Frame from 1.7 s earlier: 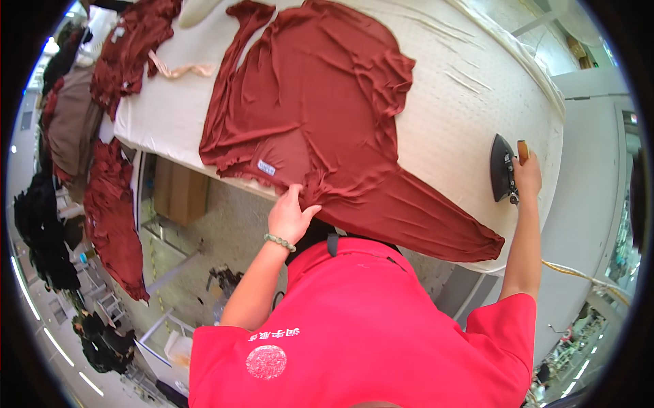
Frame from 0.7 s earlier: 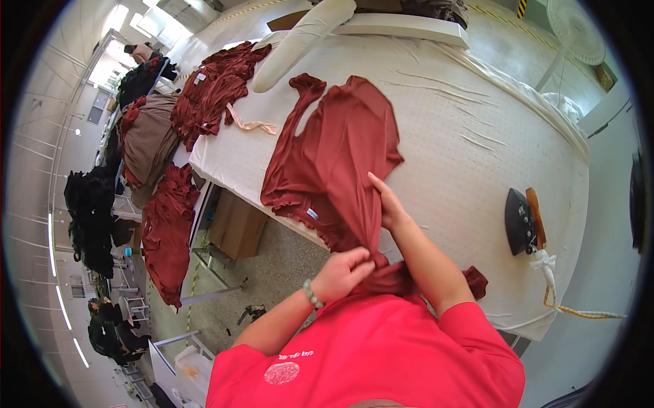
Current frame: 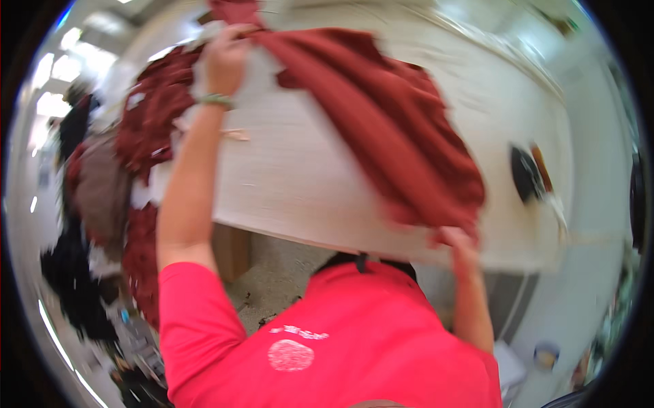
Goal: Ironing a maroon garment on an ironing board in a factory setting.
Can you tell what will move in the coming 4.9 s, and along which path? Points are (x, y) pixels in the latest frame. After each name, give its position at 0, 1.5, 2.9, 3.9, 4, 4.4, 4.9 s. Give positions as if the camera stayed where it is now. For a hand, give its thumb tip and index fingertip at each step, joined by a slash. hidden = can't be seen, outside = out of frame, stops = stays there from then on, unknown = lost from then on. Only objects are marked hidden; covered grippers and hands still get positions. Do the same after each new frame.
maroon V-neck blouse: (393, 128) (370, 166) (484, 244) (374, 270) (397, 270) (452, 14) (416, 85)
left hand: (247, 46)/(251, 33) (251, 196)/(248, 193) (116, 112)/(132, 83) (125, 156)/(146, 154) (190, 92)/(209, 97) outside (274, 123)/(283, 122)
right hand: (447, 235)/(445, 226) (480, 184)/(480, 174) (617, 221)/(613, 202) (610, 280)/(612, 267) (610, 229)/(609, 215) unknown

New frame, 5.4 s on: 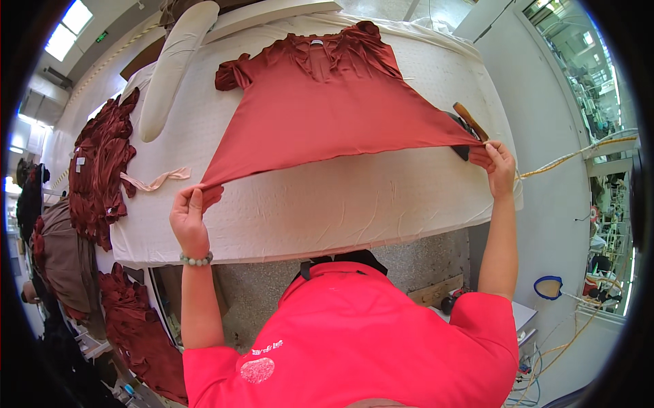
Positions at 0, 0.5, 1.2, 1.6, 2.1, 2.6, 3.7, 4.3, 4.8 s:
maroon V-neck blouse: (327, 110) (329, 138) (327, 123) (325, 122) (325, 114) (327, 118) (328, 155) (325, 145) (325, 143)
left hand: (196, 191)/(204, 188) (246, 238)/(247, 235) (296, 56)/(276, 49) (294, 54)/(286, 48) (287, 47)/(280, 39) (302, 59)/(303, 53) (327, 86)/(320, 88) (322, 89)/(317, 88) (317, 92)/(311, 88)
right hand: (488, 146)/(483, 143) (445, 191)/(443, 192) (331, 50)/(331, 39) (326, 51)/(330, 43) (328, 41)/(332, 34) (327, 53)/(324, 47) (343, 216)/(346, 212) (343, 197)/(339, 202) (345, 196)/(339, 203)

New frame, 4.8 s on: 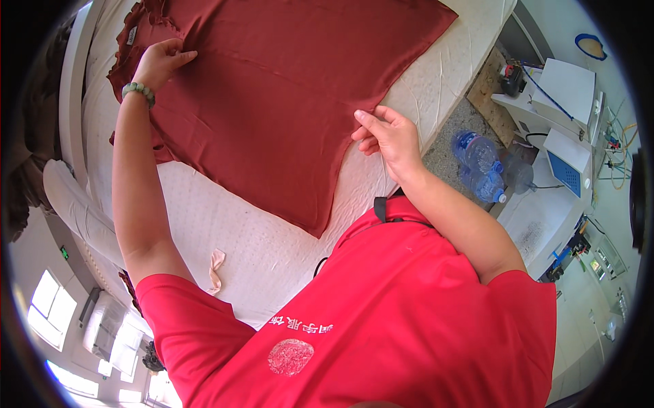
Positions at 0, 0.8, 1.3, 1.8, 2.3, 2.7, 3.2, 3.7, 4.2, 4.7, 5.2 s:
maroon V-neck blouse: (271, 82) (273, 84) (259, 74) (228, 39) (231, 52) (217, 51) (225, 48) (229, 48) (268, 77) (270, 67) (277, 83)
left hand: (195, 53)/(185, 57) (199, 55)/(180, 55) (221, 138)/(197, 124) (176, 40)/(172, 22) (141, 45)/(148, 22) (152, 28)/(147, 24) (147, 44)/(145, 28) (177, 66)/(171, 46) (368, 142)/(360, 130) (313, 218)/(304, 224) (288, 237)/(294, 234)
right hand: (362, 110)/(362, 122) (365, 118)/(373, 131) (274, 34)/(258, 7) (268, 109)/(224, 84) unknown

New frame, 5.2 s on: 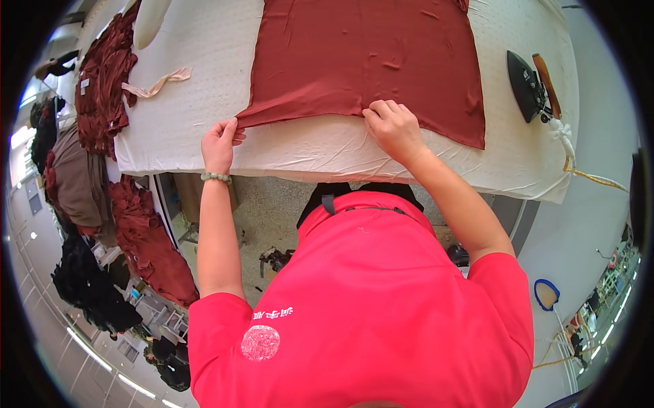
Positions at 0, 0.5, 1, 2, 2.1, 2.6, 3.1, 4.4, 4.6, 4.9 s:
maroon V-neck blouse: (363, 46) (358, 46) (359, 40) (380, 50) (382, 49) (382, 50) (382, 53) (366, 23) (368, 20) (366, 17)
left hand: (234, 118)/(237, 123) (248, 118)/(246, 129) (251, 125)/(245, 129) (357, 124)/(360, 121) (356, 121)/(359, 118) (358, 123)/(361, 119) (354, 129)/(354, 126) outside outside outside
right hand: (371, 120)/(370, 115) (374, 119)/(373, 117) (374, 128)/(372, 123) (474, 138)/(473, 146) (475, 136)/(474, 145) (476, 134)/(474, 142) (486, 136)/(486, 146) outside outside outside

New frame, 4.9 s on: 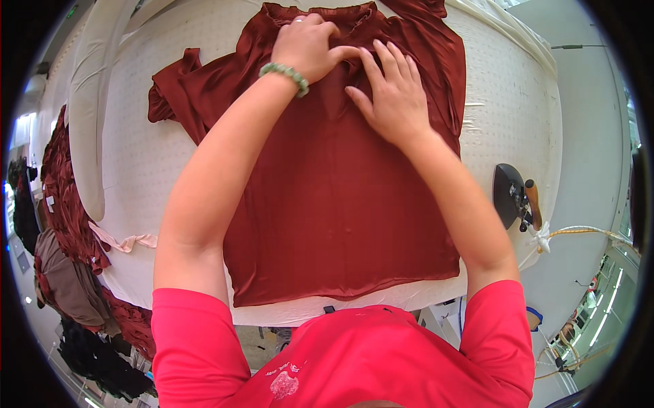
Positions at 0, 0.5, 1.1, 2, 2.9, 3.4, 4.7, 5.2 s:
maroon V-neck blouse: (337, 165) (338, 158) (340, 157) (348, 212) (356, 222) (343, 217) (341, 228) (339, 212)
left hand: (343, 46)/(334, 32) (340, 40)/(330, 27) (347, 22)/(332, 21) (350, 294)/(351, 287) (343, 301)/(347, 297) (234, 279)/(227, 281) (335, 282)/(343, 263) (341, 177)/(348, 143)
right hand: (352, 93)/(362, 54) (316, 251)/(312, 209) (314, 254)/(309, 208) (456, 249)/(459, 250) (453, 255)/(455, 259) (352, 297)/(352, 297) (365, 284)/(366, 266) (339, 309)/(348, 289)

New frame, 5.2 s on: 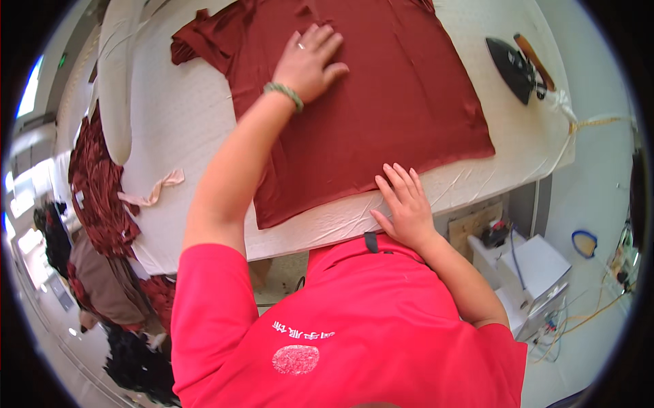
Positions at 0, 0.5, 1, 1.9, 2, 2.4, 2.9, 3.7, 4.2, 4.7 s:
maroon V-neck blouse: (347, 92) (352, 115) (348, 114) (345, 107) (343, 106) (344, 103) (342, 104) (342, 119) (350, 135) (346, 134)
left hand: (344, 67)/(340, 37) (324, 27)/(330, 3) (324, 25)/(329, 2) (367, 148)/(372, 132) (369, 150)/(374, 131) (369, 151)/(374, 129) (378, 164)/(376, 129) (377, 169)/(361, 138) (369, 192)/(357, 174) (364, 200)/(356, 189)
right hand: (376, 211)/(379, 177) (389, 191)/(383, 191) (386, 182)/(379, 190) (380, 180)/(374, 187) (380, 180)/(374, 188) (379, 178)/(371, 190) (380, 177)/(371, 189) (393, 161)/(386, 149) (386, 184)/(372, 172) (382, 189)/(369, 183)

